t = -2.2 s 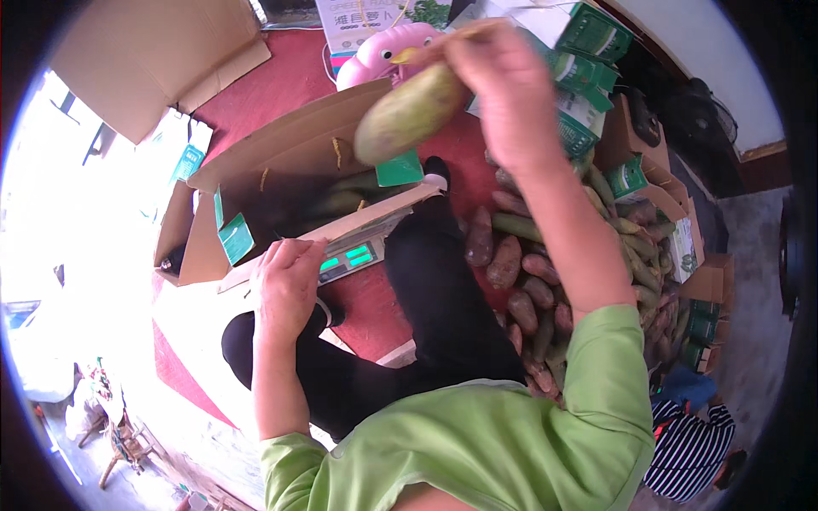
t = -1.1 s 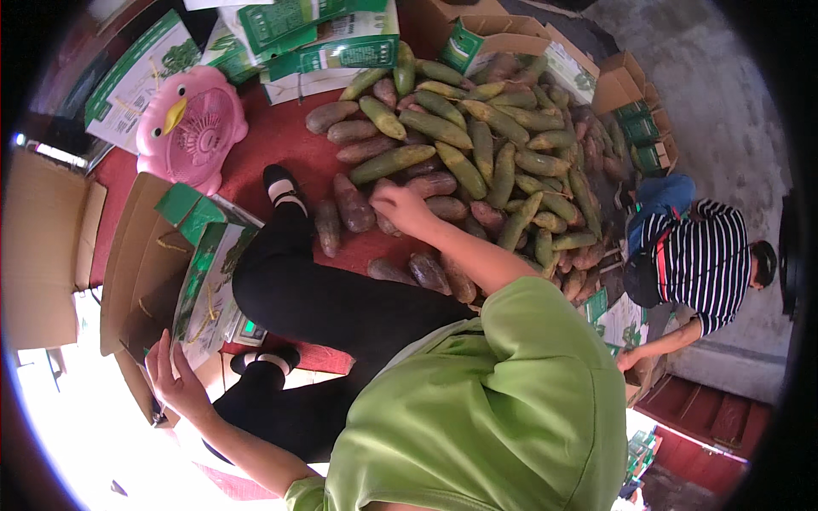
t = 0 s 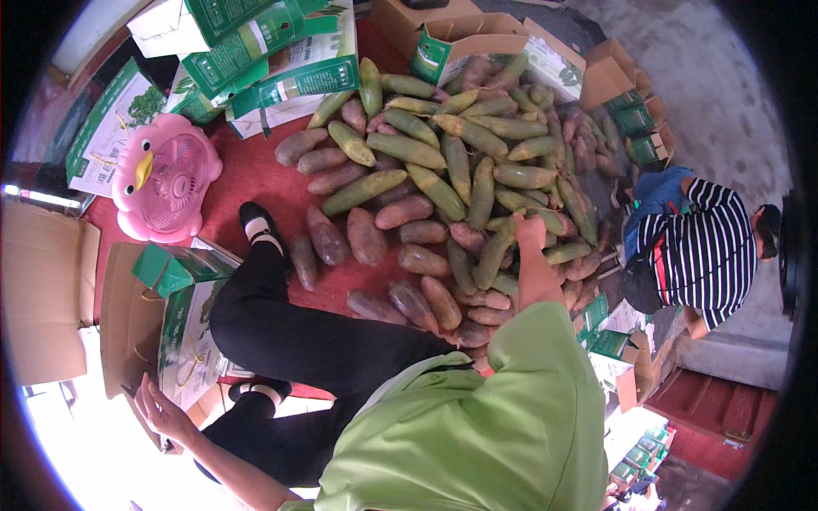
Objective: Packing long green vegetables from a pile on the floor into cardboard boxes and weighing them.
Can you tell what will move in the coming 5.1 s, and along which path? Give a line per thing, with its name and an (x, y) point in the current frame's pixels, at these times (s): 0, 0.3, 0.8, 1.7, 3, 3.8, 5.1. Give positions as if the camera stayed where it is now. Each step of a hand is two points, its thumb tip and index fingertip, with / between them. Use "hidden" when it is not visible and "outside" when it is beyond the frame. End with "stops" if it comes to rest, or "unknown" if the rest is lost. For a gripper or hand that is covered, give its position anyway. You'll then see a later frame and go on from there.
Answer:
green radish: (495, 253) (493, 252) (493, 253) (314, 262) hidden hidden hidden
green radish: hidden hidden hidden hidden (535, 268) (535, 268) (522, 228)
green and white cardboard box: (166, 326) (166, 326) (166, 326) (160, 344) (164, 323) (164, 323) (166, 330)
left hand: (149, 386)/(142, 376) (150, 385)/(144, 376) (153, 388)/(147, 378) (192, 400)/(178, 394) (162, 399)/(153, 387) (149, 398)/(141, 388) (185, 399)/(171, 389)
right hand: (516, 215)/(529, 222) (510, 214)/(528, 217) (511, 214)/(521, 205) (457, 169)/(454, 168) (457, 282)/(459, 283) (512, 237)/(512, 238) (530, 235)/(527, 234)

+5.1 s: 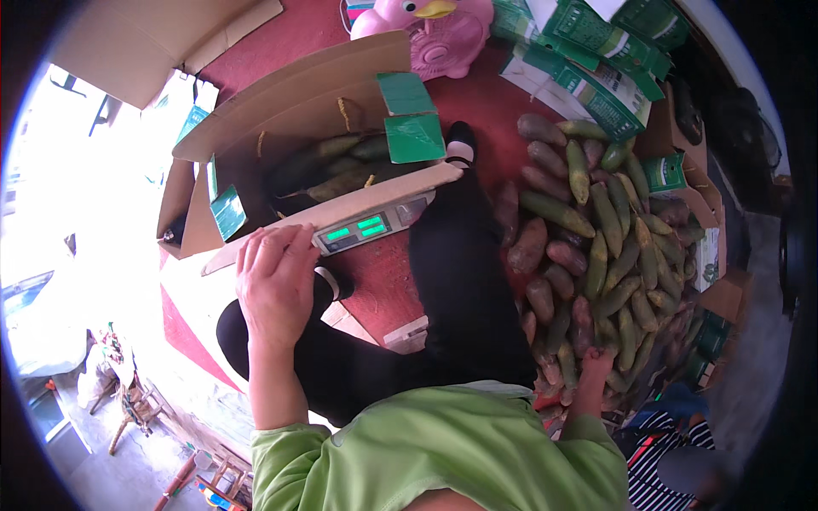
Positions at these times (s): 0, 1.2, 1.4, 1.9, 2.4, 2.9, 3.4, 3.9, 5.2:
green radish: (606, 340) (470, 89) (304, 154) hidden hidden hidden hidden hidden hidden
long green radish: (557, 213) (557, 213) (557, 213) (557, 213) (557, 213) (557, 213) (557, 213) (550, 206) (321, 113)
left hand: (309, 251)/(305, 227) (307, 251)/(304, 231) (306, 244)/(305, 226) (302, 230)/(300, 210) (278, 216)/(280, 197) (264, 210)/(267, 190) (260, 214)/(263, 195) (269, 215)/(272, 196) (298, 224)/(288, 215)
right hand: (606, 350)/(604, 347) (591, 125)/(577, 140) (374, 122)/(367, 140) (546, 192)/(540, 184) (534, 306)/(532, 306) (559, 269)/(560, 266) (582, 227)/(578, 232) (582, 211)/(587, 220) (306, 91)/(280, 9)

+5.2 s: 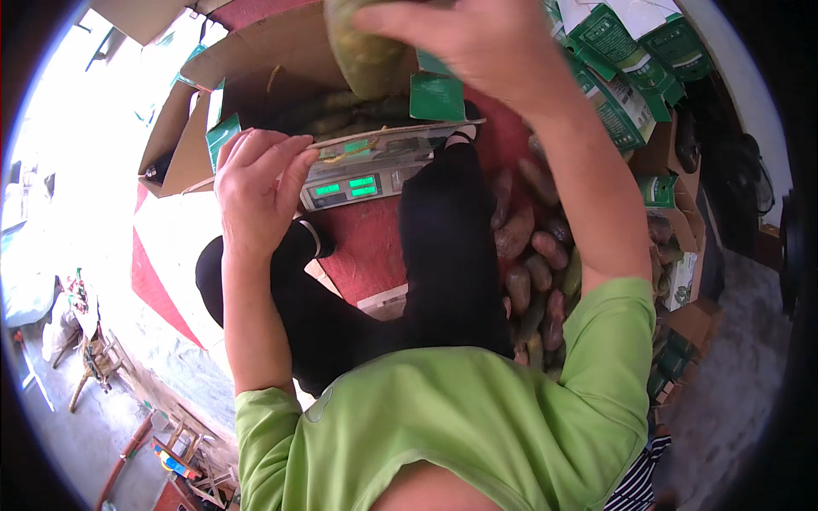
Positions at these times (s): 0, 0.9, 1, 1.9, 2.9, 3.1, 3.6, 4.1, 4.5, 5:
long green radish: (367, 45) (356, 97) (356, 97) (356, 97) (356, 97) (346, 100) (238, 152) hidden hidden hidden
green and white cardboard box: (326, 102) (344, 105) (340, 107) (354, 105) (339, 89) (321, 96) (218, 164) (192, 337) (252, 388) (259, 384)
left hand: (314, 152)/(305, 142) (292, 125)/(289, 120) (289, 129)/(287, 124) (272, 121)/(273, 112) (202, 133)/(220, 132) (197, 126)/(214, 129) (139, 235)/(161, 222) (180, 393)/(186, 379) (185, 382)/(190, 367) (185, 355)/(170, 341)
right hand: (385, 5)/outside (528, 232)/(531, 221) (514, 256)/(516, 247) (490, 274)/(490, 268) (451, 78)/(447, 73) (452, 80)/(449, 70) (328, 58)/(330, 39) (220, 224)/(240, 221) (245, 284)/(255, 281) (222, 330)/(207, 321)

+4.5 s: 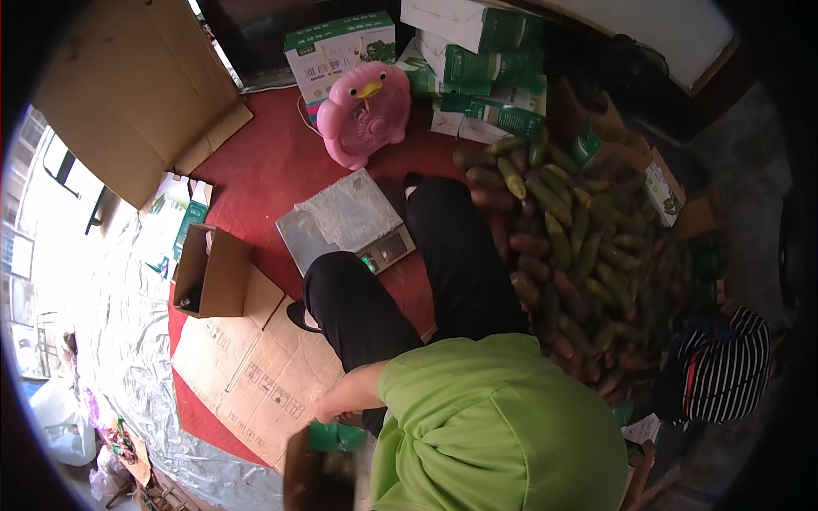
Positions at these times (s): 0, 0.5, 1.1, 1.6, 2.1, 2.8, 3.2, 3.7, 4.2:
green and white cardboard box: (326, 470) (329, 451) hidden hidden hidden hidden hidden hidden hidden
green and white cardboard box: (470, 23) (470, 23) (470, 23) (470, 23) (470, 23) (470, 23) (480, 24) (484, 23) (516, 7)
left hand: (256, 488)/(258, 475) (250, 456)/(232, 448) (333, 361)/(324, 354) (323, 372)/(314, 364) (307, 384)/(300, 376) (327, 195)/(328, 188) (342, 216)/(343, 209) (347, 218)/(348, 211) (339, 217)/(340, 208)
right hand: (294, 377)/(302, 377) (283, 405)/(266, 404) (439, 152)/(426, 144) (513, 193)/(509, 188) (513, 165)/(511, 159) (539, 70)/(544, 65) (535, 47)/(546, 43) (533, 31)/(551, 35) (577, 12)/(604, 7)

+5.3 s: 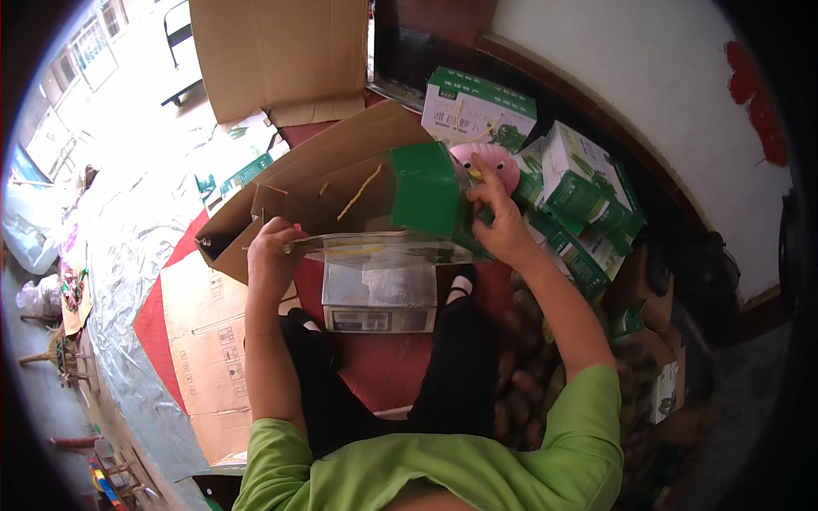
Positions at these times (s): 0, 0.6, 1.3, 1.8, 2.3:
green and white cardboard box: (358, 198) (384, 247) (371, 255) (367, 241) (377, 237)
left hand: (305, 249)/(305, 238) (362, 285)/(364, 281) (350, 292)/(369, 277) (351, 290)/(371, 270) (354, 285)/(371, 273)
right hand: (478, 224)/(479, 157) (478, 249)/(489, 230) (493, 251)/(493, 230) (474, 425)/(474, 420) (541, 436)/(549, 437)

